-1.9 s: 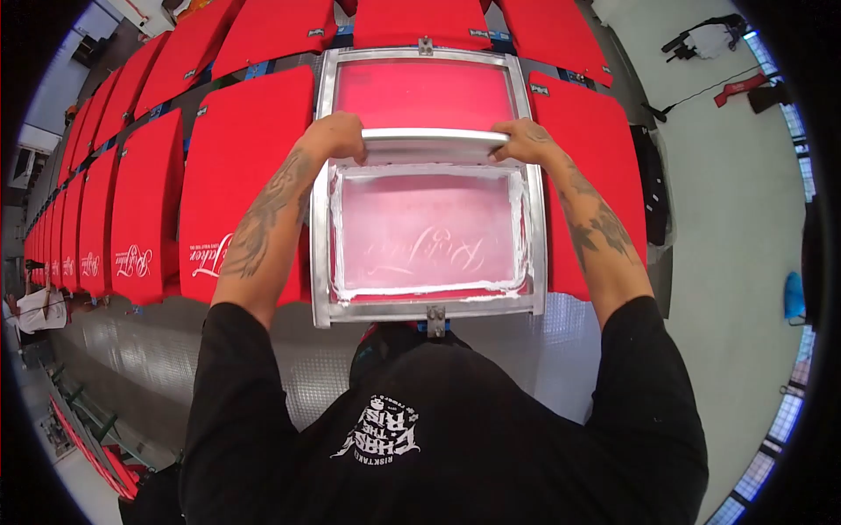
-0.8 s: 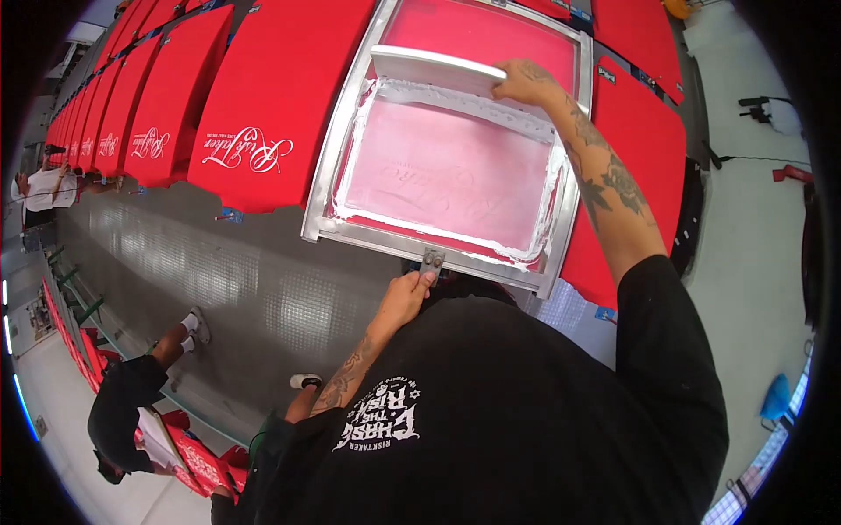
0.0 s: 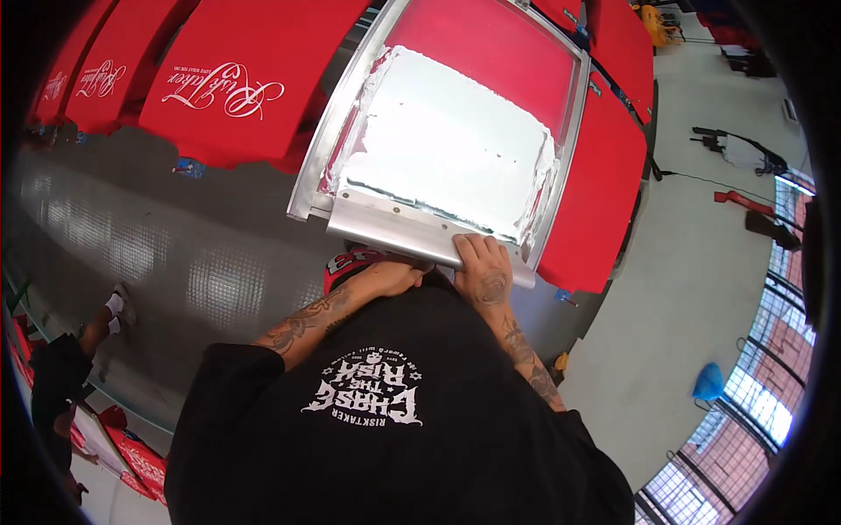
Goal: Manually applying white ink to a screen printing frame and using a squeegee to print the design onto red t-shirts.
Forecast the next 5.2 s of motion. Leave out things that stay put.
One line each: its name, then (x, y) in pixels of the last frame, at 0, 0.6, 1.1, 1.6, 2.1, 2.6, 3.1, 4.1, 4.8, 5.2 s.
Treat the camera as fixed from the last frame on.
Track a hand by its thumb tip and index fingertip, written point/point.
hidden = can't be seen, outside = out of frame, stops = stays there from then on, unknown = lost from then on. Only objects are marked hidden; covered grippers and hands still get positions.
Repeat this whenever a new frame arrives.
aluminium screen printing frame with pink mesh: (453, 118) (463, 115) (474, 111) (470, 122) (459, 138) (448, 121) (458, 125) stops
metal-handled squeegee: (431, 236) (559, 173) (557, 178) (550, 172) (537, 184) (553, 144) (444, 165) (472, 165) (512, 168) (500, 138)
left hand: (433, 263)/(420, 279) (317, 134)/(302, 141) (305, 127)/(306, 144) (302, 130)/(310, 150) (306, 129)/(307, 148) (322, 139)/(330, 151) (365, 142)/(385, 103) (398, 117)/(414, 108) (516, 96)/(524, 95) (517, 68)/(517, 70)
right hand: (463, 265)/(459, 240) (567, 188)/(557, 184) (559, 196)/(550, 184) (559, 184)/(551, 182) (556, 186)/(543, 181) (561, 166)/(559, 162) (476, 185)/(468, 162) (526, 205)/(528, 195) (497, 241)/(504, 234) (499, 232)/(506, 229)

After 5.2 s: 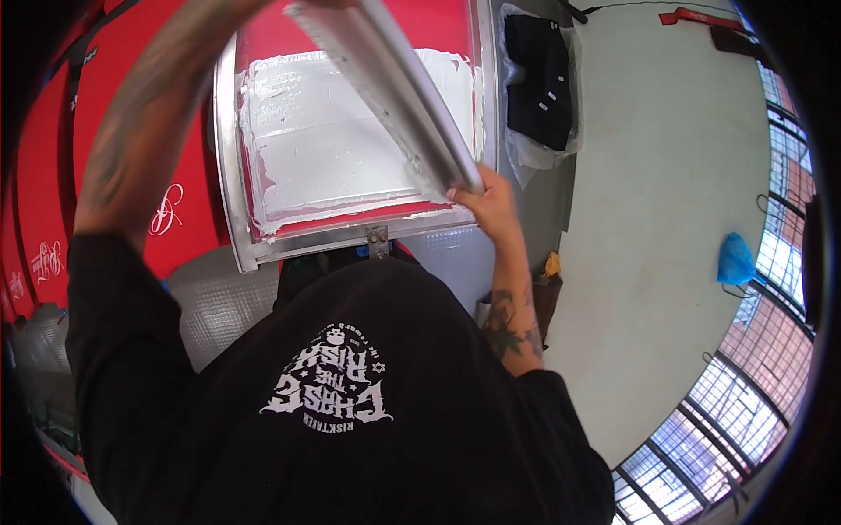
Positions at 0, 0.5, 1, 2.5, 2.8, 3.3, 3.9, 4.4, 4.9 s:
metal-handled squeegee: (394, 94) (290, 186) (285, 183) (366, 211) (348, 67) (372, 224) (356, 154) (366, 216) (360, 163)
left hand: (352, 2)/(357, 4) (262, 326)/(247, 300) (308, 292)/(283, 272) (272, 238)/(275, 224) (257, 91)/(250, 80) (278, 251)/(281, 242) (266, 178)/(259, 165) (277, 235)/(278, 230) (264, 182)/(261, 171)
right hand: (455, 194)/(462, 184) (360, 73)/(341, 69) (313, 74)/(298, 80) (454, 202)/(450, 190) (433, 74)/(434, 64) (454, 211)/(455, 205) (447, 147)/(451, 137) (450, 204)/(452, 199) (450, 153)/(454, 145)

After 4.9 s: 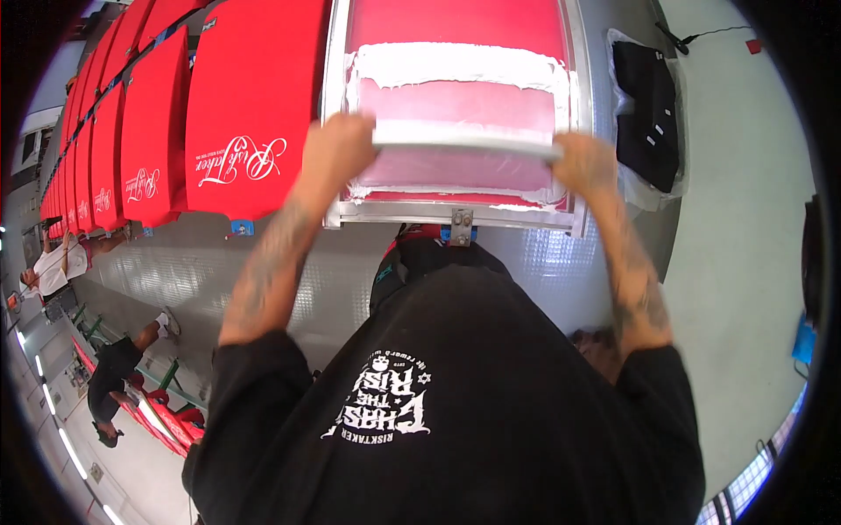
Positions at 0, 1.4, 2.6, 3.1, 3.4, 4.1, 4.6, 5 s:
aluminium screen printing frame with pink mesh: (457, 79) (457, 79) (456, 77) (462, 90) (457, 87) (457, 72) (471, 51) (646, 71)
metal-handled squeegee: (463, 144) (457, 34) (463, 164) (452, 78) (449, 38) (450, 39) (481, 13) (670, 30)
left hand: (369, 143)/(368, 133) (389, 52)/(384, 25) (472, 231)/(468, 243) (476, 234)/(473, 245) (469, 237)/(466, 249) (332, 161)/(335, 177) (341, 165)/(351, 170) (556, 106)/(553, 119)
right hand: (554, 154)/(559, 148) (525, 57)/(521, 44) (503, 170)/(486, 156) (515, 101)/(508, 77) (487, 39)/(477, 26) (582, 174)/(575, 176) (610, 172)/(585, 175) (743, 197)/(727, 181)

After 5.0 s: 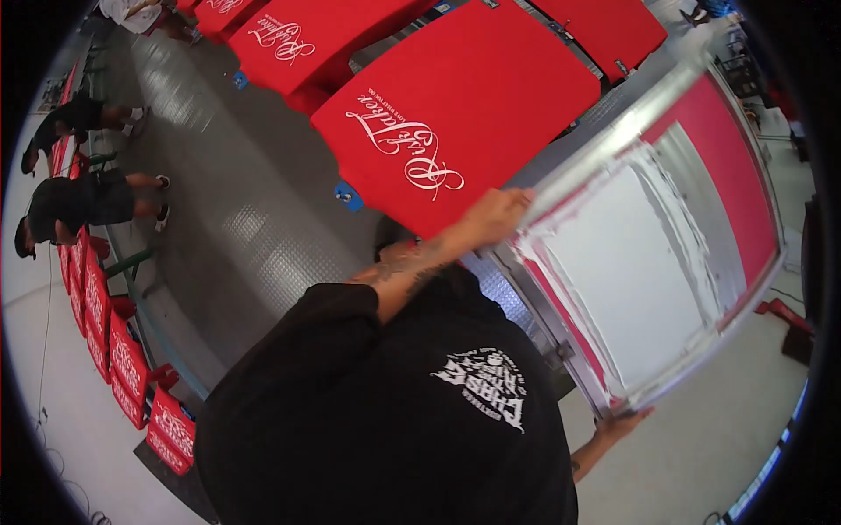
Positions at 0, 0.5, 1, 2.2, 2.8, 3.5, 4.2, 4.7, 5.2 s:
aluminium screen printing frame with pink mesh: (644, 243) (667, 251) (669, 222) (666, 252) (592, 190) (487, 203) (483, 208) (493, 217) (487, 213)
metal-handled squeegee: (694, 217) (711, 216) (702, 187) (700, 242) (598, 148) (451, 190) (434, 193) (448, 206) (443, 197)
left hand: (526, 191)/(518, 204) (600, 189)/(584, 204) (601, 163)/(591, 176) (593, 193)/(584, 199) (457, 260)/(468, 263) (485, 324)/(495, 318) (474, 322)/(477, 316) (481, 327)/(481, 321) (470, 324)/(465, 318)
right hand: (649, 408)/(643, 385) (666, 387)/(656, 381) (665, 364)/(653, 362) (650, 378)/(647, 366) (675, 262)/(662, 259) (591, 138)/(593, 148) (558, 134)/(564, 136) (564, 147)/(563, 143) (557, 131)/(550, 118)

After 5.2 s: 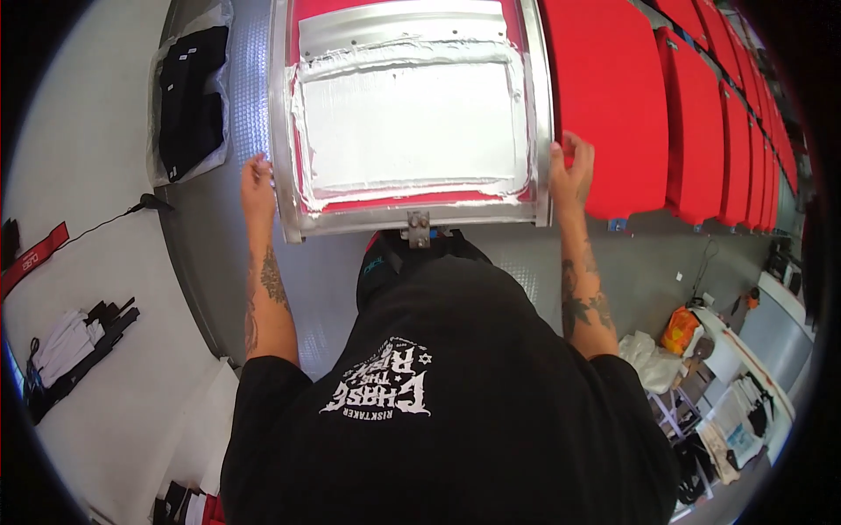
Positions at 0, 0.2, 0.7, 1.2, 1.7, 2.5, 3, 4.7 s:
metal-handled squeegee: (403, 29) (403, 29) (401, 30) (410, 56) (411, 201) (414, 157) (408, 100) (394, 40)
left hand: (258, 157)/(264, 155) (280, 53)/(274, 42) (327, 35)/(315, 3) (318, 82)/(315, 60) (311, 224)/(319, 202) (316, 163)/(317, 157) (322, 116)/(316, 111) (422, 237)/(416, 256)
right hand: (554, 138)/(562, 131) (510, 42)/(512, 21) (469, 21)/outside (500, 59)/(500, 46) (514, 213)/(505, 193) (511, 159)/(510, 152) (498, 109)/(501, 106) (452, 36)/(430, 14)

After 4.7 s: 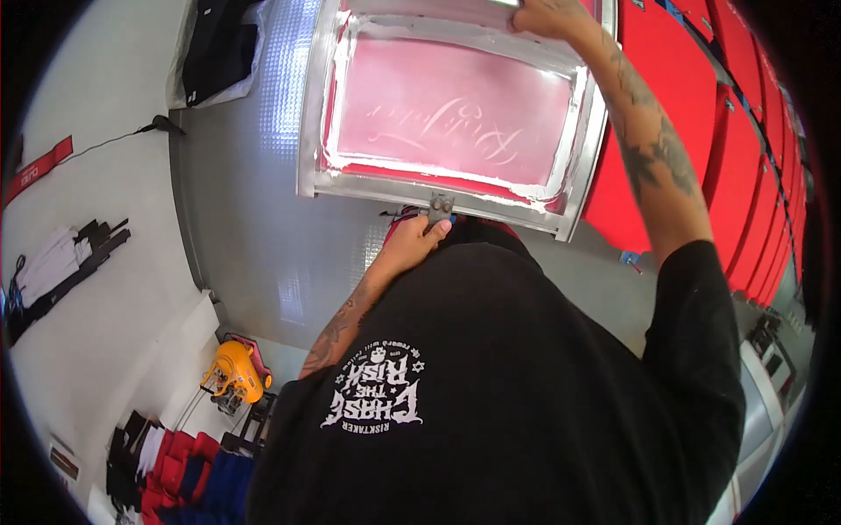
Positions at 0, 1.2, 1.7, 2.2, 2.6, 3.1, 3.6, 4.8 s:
aluminium screen printing frame with pink mesh: (457, 72) (454, 62) (448, 61) (462, 51) (540, 79) (562, 94) (559, 95) (548, 88)
metal-handled squeegee: (453, 16) (461, 113) (459, 134) (577, 105) (635, 148) (642, 135) (642, 148) (570, 170)
left hand: (439, 223)/(428, 240) (451, 224)/(441, 241) (381, 186)/(375, 191) (289, 128)/(297, 143) (347, 122)/(354, 145) (396, 118)/(390, 138) (406, 122)/(398, 135) (487, 157)/(500, 141)
right hand: (518, 27)/outside (506, 133)/(501, 107) (495, 143)/(497, 126) (592, 126)/(580, 112) (640, 168)/(631, 152) (652, 151)/(641, 137) (657, 155)/(643, 145) (634, 195)/(633, 182)

